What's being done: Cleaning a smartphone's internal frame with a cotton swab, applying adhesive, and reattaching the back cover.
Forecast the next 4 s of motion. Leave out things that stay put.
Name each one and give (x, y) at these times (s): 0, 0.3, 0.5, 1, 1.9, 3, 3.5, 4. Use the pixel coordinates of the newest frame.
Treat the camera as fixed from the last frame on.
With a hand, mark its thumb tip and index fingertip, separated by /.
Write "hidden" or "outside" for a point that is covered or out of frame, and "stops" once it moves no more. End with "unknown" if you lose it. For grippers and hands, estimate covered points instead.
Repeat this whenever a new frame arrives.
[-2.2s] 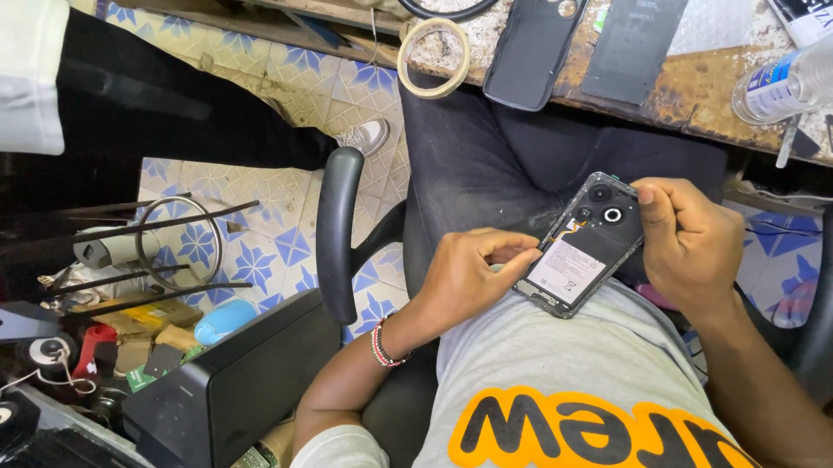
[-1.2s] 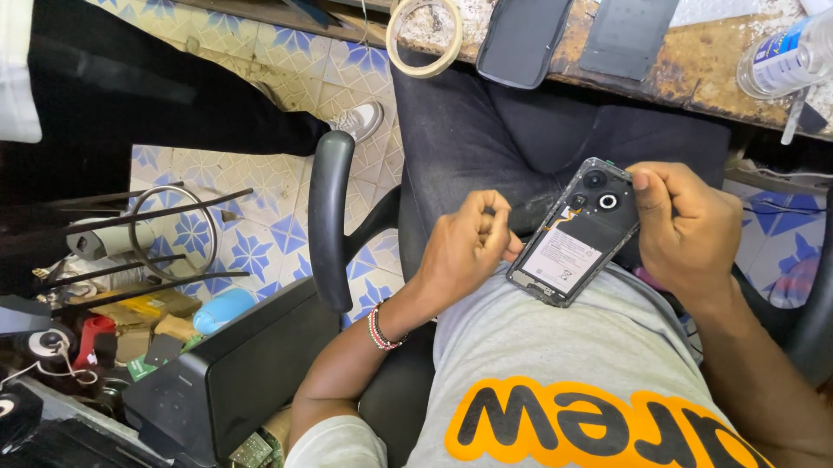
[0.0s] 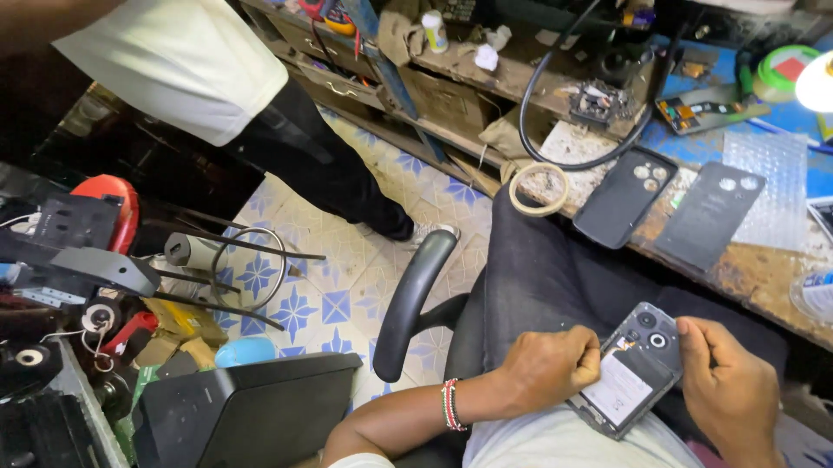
smartphone with exposed battery: (629, 371) (627, 366) (623, 363) (624, 364) (604, 282) hidden hidden (604, 265)
left hand: (583, 350)/(586, 348) (580, 342)/(584, 335) (578, 329)/(578, 325) (577, 328)/(591, 335) (582, 252)/(621, 280) (267, 37)/(274, 49) (433, 148)/(432, 135) unknown
right hand: (689, 327)/(681, 325) (685, 316)/(682, 319) (683, 311)/(678, 318) (687, 314)/(684, 323) (621, 246)/(610, 263) unknown

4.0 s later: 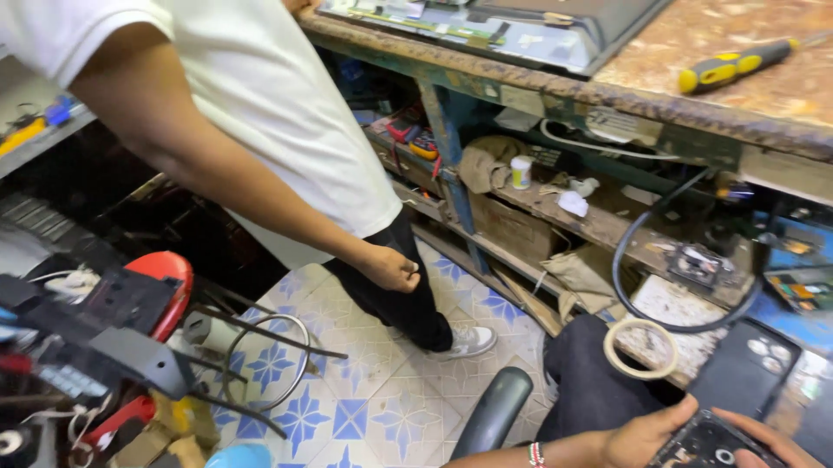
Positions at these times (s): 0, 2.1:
right hand: (731, 450)/(711, 405) (823, 444)/(811, 466)

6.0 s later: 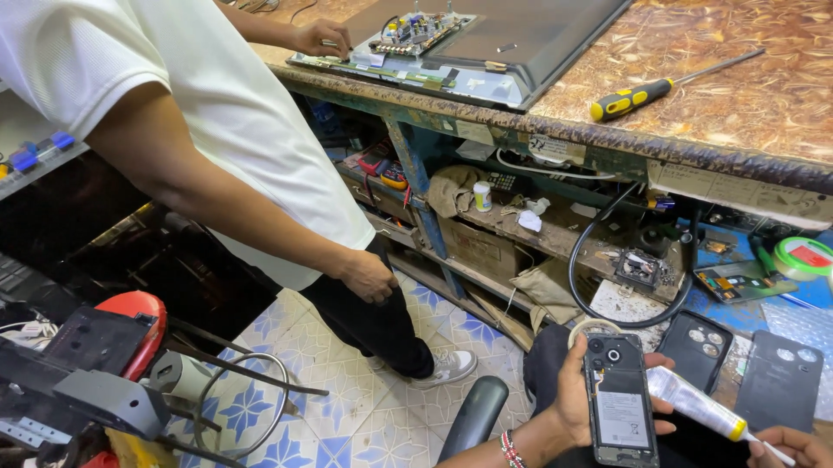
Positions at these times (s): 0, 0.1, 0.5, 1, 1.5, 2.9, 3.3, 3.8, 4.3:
smartphone with exposed battery: (620, 399) (620, 400) (620, 401) (620, 399) (617, 390) (634, 420) stops
yellow T-8000 glue tube: (696, 404) (697, 406) (695, 404) (695, 396) (690, 395) (767, 445) (784, 455) outside (800, 462)
small white glue cap: (777, 454) (778, 456) (784, 458) outside outside outside stops
left hand: (577, 332)/(665, 361) (578, 332)/(665, 361) (577, 332)/(668, 364) (573, 337)/(666, 361) (576, 331)/(654, 351) (601, 349)/(697, 402) stops
right hand: (743, 443)/(746, 441) (745, 445)/(754, 441) (749, 444)/(761, 437) outside outside (759, 467)/(758, 403) outside/(792, 450) outside outside/(823, 453)

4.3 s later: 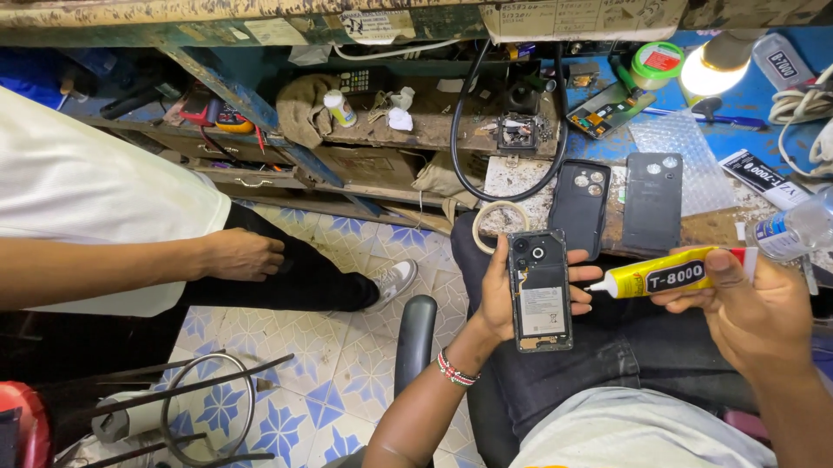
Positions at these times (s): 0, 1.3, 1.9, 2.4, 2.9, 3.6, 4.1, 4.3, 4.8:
smartphone with exposed battery: (540, 290) (552, 298) (559, 305) (559, 304) (559, 305) (563, 307) (622, 284) (631, 286) (593, 294)
yellow T-8000 glue tube: (673, 273) (620, 277) (606, 266) (607, 263) (608, 264) (703, 236) (727, 216) (708, 221) (708, 225)
left hand: (500, 235)/(586, 255) (515, 251)/(592, 261) (524, 256)/(599, 280) (524, 255)/(598, 277) (524, 256)/(599, 280) (530, 256)/(603, 273) (592, 249)/(635, 235) (597, 247)/(646, 237) (542, 249)/(620, 250)
right hand: (710, 253)/(689, 256) (630, 275)/(625, 259) (625, 266)/(612, 252) (631, 264)/(619, 251) (628, 266)/(620, 253) (710, 240)/(697, 229) (737, 217)/(706, 216) (718, 220)/(699, 220) (725, 224)/(713, 224)

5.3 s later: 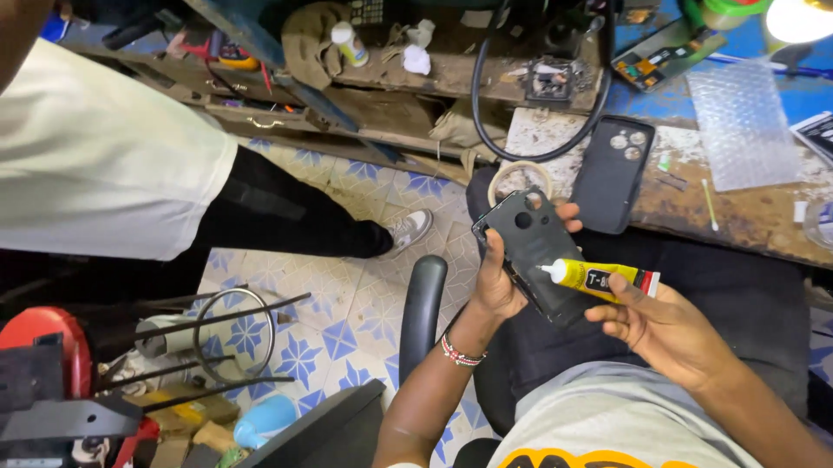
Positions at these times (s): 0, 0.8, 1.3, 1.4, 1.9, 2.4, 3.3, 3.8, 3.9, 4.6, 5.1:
smartphone with exposed battery: (523, 260) (532, 269) (533, 268) (533, 267) (532, 269) (531, 270) (531, 270) (536, 270) (536, 270) (543, 275) (543, 275)
yellow T-8000 glue tube: (603, 279) (596, 245) (595, 245) (599, 242) (601, 245) (606, 240) (621, 231) (591, 254) (589, 254) (588, 255) (579, 259)
flat dark phone back cover: (541, 255) (547, 275) (549, 275) (548, 274) (548, 275) (548, 276) (547, 276) (548, 279) stops
left hand: (491, 233)/(545, 203) (519, 261)/(563, 221) (520, 259)/(564, 222) (518, 261)/(565, 222) (521, 262)/(568, 224) (518, 264)/(563, 226) (516, 262)/(569, 230) (518, 263)/(570, 231) (517, 260)/(571, 228) (513, 255)/(580, 236) (508, 253)/(578, 239)
right hand: (616, 282)/(596, 278) (616, 246)/(611, 231) (617, 249)/(614, 233) (625, 245)/(616, 230) (623, 249)/(621, 232) (631, 243)/(626, 226) (647, 238)/(647, 219) (615, 260)/(612, 242) (612, 263)/(609, 245) (615, 257)/(604, 243) (617, 267)/(593, 248)

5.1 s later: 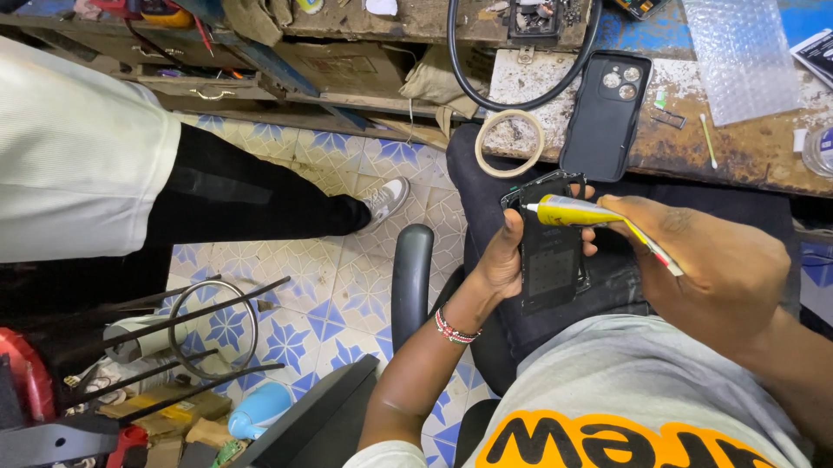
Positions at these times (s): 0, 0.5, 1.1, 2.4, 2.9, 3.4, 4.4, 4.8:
smartphone with exposed battery: (547, 237) (541, 237) (542, 238) (538, 228) (526, 225) (524, 218) (510, 212) (500, 209)
yellow T-8000 glue tube: (595, 216) (591, 245) (586, 256) (574, 257) (568, 275) (565, 291) (567, 296) (572, 289)
flat dark phone back cover: (551, 244) (543, 242) (542, 241) (536, 233) (526, 227) (521, 221) (495, 212) (490, 209)
left hand: (508, 216)/(580, 193) (505, 210)/(581, 189) (502, 211)/(580, 189) (484, 200)/(564, 178) (470, 196)/(553, 171) (468, 191)/(548, 169) (439, 186)/(511, 158) (427, 187)/(496, 154)
right hand: (639, 220)/(610, 202) (660, 254)/(602, 235) (657, 272)/(594, 243) (635, 265)/(584, 247) (631, 287)/(577, 267) (627, 299)/(574, 282) (628, 305)/(577, 290) (621, 293)/(582, 279)

